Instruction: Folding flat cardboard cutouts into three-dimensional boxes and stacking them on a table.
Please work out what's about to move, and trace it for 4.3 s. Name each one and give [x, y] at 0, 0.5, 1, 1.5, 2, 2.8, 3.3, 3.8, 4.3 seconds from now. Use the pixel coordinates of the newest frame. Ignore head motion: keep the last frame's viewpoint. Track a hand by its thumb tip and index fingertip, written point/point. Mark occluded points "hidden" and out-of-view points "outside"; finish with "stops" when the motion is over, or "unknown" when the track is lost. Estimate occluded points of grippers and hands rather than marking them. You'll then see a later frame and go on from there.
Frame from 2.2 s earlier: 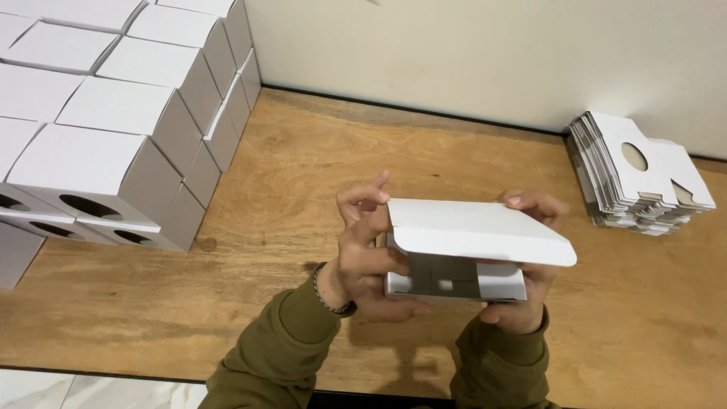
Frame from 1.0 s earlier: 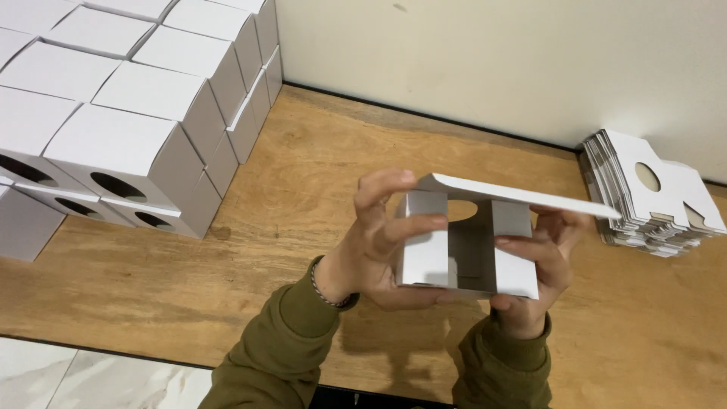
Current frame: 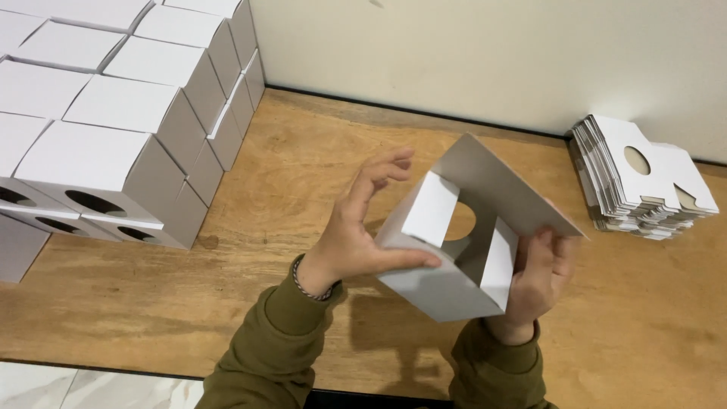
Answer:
left hand: [431, 263]/[410, 176] [444, 281]/[437, 183] [429, 289]/[431, 215] [429, 285]/[427, 214] [429, 286]/[426, 220] [425, 288]/[420, 215] [427, 289]/[407, 213] [433, 294]/[415, 214] [438, 279]/[419, 211]
right hand: [547, 233]/[551, 203] [596, 313]/[556, 233] [465, 252]/[500, 204] [447, 251]/[451, 208] [446, 256]/[449, 214] [454, 280]/[451, 227] [431, 288]/[448, 235] [429, 284]/[448, 235] [420, 262]/[429, 236]

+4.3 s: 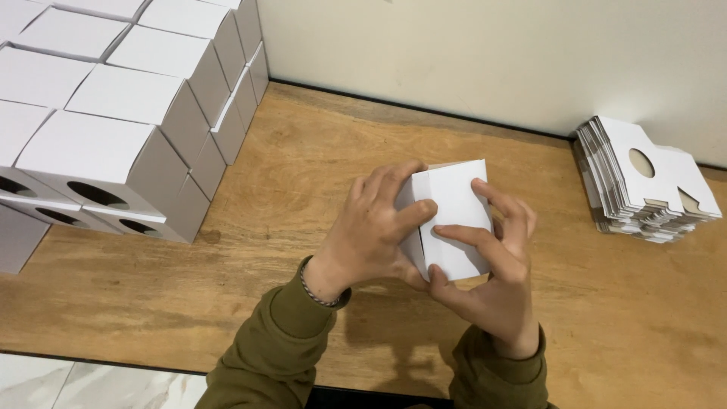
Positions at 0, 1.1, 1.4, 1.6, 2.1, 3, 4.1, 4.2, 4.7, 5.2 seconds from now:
left hand: [445, 278]/[428, 208] [451, 269]/[436, 184] [455, 273]/[402, 168] [449, 277]/[433, 171] [424, 241]/[421, 170] [433, 244]/[439, 199] [423, 255]/[423, 185] [425, 260]/[422, 185] [420, 272]/[431, 187] [431, 264]/[456, 225]
right hand: [428, 260]/[439, 234] [448, 283]/[469, 243] [448, 252]/[463, 231] [486, 251]/[490, 229] [502, 266]/[499, 239] [485, 255]/[504, 242] [456, 258]/[485, 235] [456, 260]/[488, 239] [455, 263]/[479, 246] [480, 267]/[502, 256]

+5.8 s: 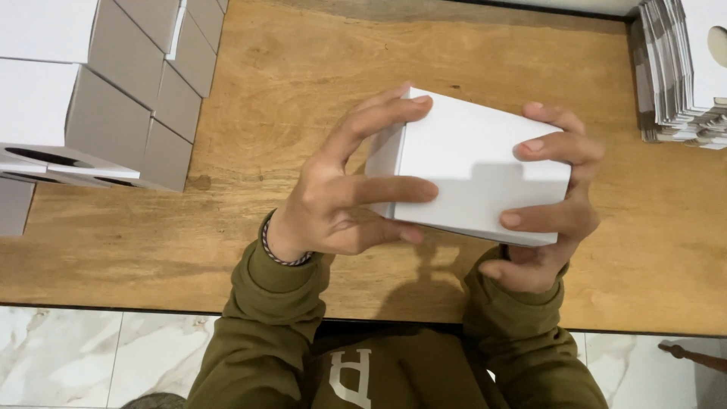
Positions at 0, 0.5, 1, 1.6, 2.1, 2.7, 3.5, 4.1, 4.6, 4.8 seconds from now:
left hand: [417, 246]/[431, 190] [419, 203]/[430, 170] [430, 225]/[442, 188] [441, 250]/[453, 221] [397, 266]/[363, 180] [363, 188]/[324, 106] [62, 299]/[10, 299] outside outside outside
right hand: [491, 263]/[510, 221] [496, 275]/[542, 218] [518, 237]/[537, 225] [508, 247]/[525, 234] [481, 219]/[622, 87] [479, 175]/[543, 139] [135, 304]/[64, 265] [33, 297]/outside [26, 296]/outside [65, 294]/[5, 258]

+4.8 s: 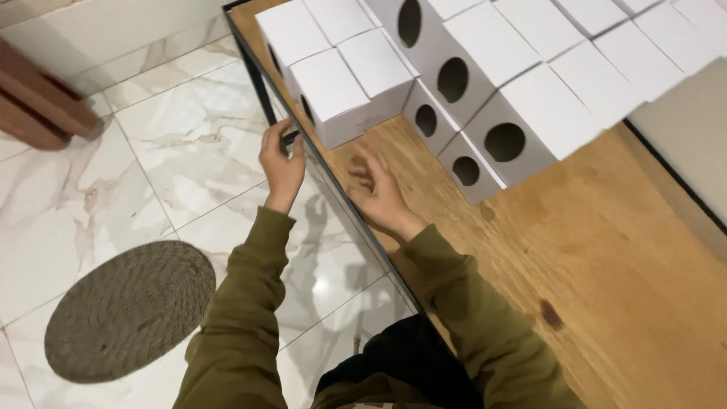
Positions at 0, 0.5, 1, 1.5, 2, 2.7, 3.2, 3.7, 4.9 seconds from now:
left hand: [300, 138]/[291, 122] [547, 340]/[558, 325] outside outside outside outside outside outside outside
right hand: [348, 193]/[354, 143] [592, 342]/[595, 318] outside outside outside outside outside outside outside

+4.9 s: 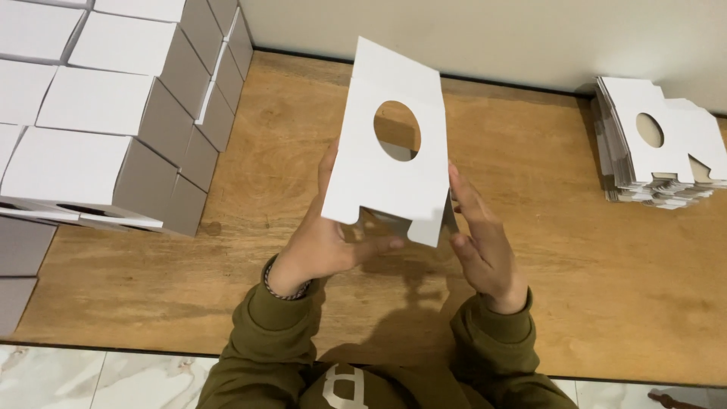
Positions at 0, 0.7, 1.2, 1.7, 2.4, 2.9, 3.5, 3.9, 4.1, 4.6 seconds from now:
white cardboard cutout with oval hole: [394, 148] [433, 138] [410, 150] [390, 173] [388, 177] [393, 182] [403, 186] [414, 186] [414, 189] [428, 184]
left hand: [401, 264]/[345, 130] [368, 200]/[392, 180] [388, 196]/[388, 183] [406, 212]/[399, 200] [382, 186]/[382, 173] [406, 213]/[375, 172] [393, 230]/[393, 180] [412, 234]/[429, 198] [407, 239]/[429, 207] [390, 233]/[426, 207]
right hand: [455, 241]/[451, 168] [485, 206]/[464, 179] [467, 215]/[434, 211] [433, 219]/[433, 195] [420, 228]/[440, 192] [439, 231]/[440, 192] [457, 223]/[435, 214] [452, 221]/[435, 194] [463, 213]/[444, 207] [453, 219]/[468, 208]

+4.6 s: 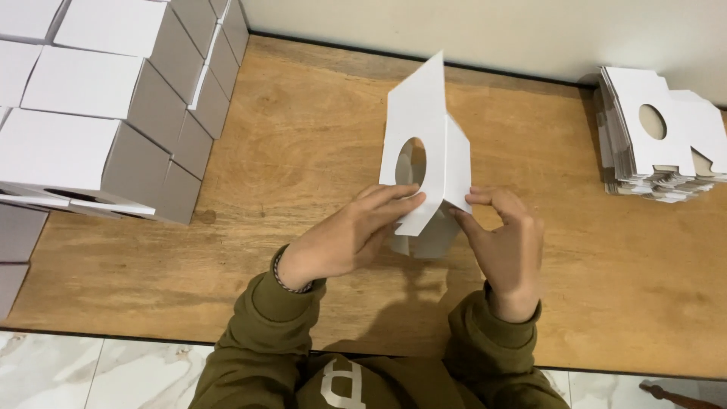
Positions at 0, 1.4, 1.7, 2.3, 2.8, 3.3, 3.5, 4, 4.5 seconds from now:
white cardboard cutout with oval hole: [427, 173] [420, 197] [427, 205] [424, 203] [426, 186] [403, 190] [399, 193] [401, 197] [411, 199]
left hand: [387, 223]/[424, 197] [397, 187]/[391, 169] [404, 199]/[410, 192] [407, 199]/[393, 201] [384, 200]/[410, 161] [377, 175]/[382, 167] [372, 179]/[372, 166] [388, 182]/[364, 164] [384, 180]/[385, 170]
right hand: [451, 210]/[467, 198] [450, 209]/[456, 193] [445, 211]/[454, 194] [456, 206]/[452, 191] [453, 204]/[450, 191] [439, 204]/[430, 195] [410, 227]/[451, 171] [456, 222]/[479, 173] [490, 202]/[512, 171]

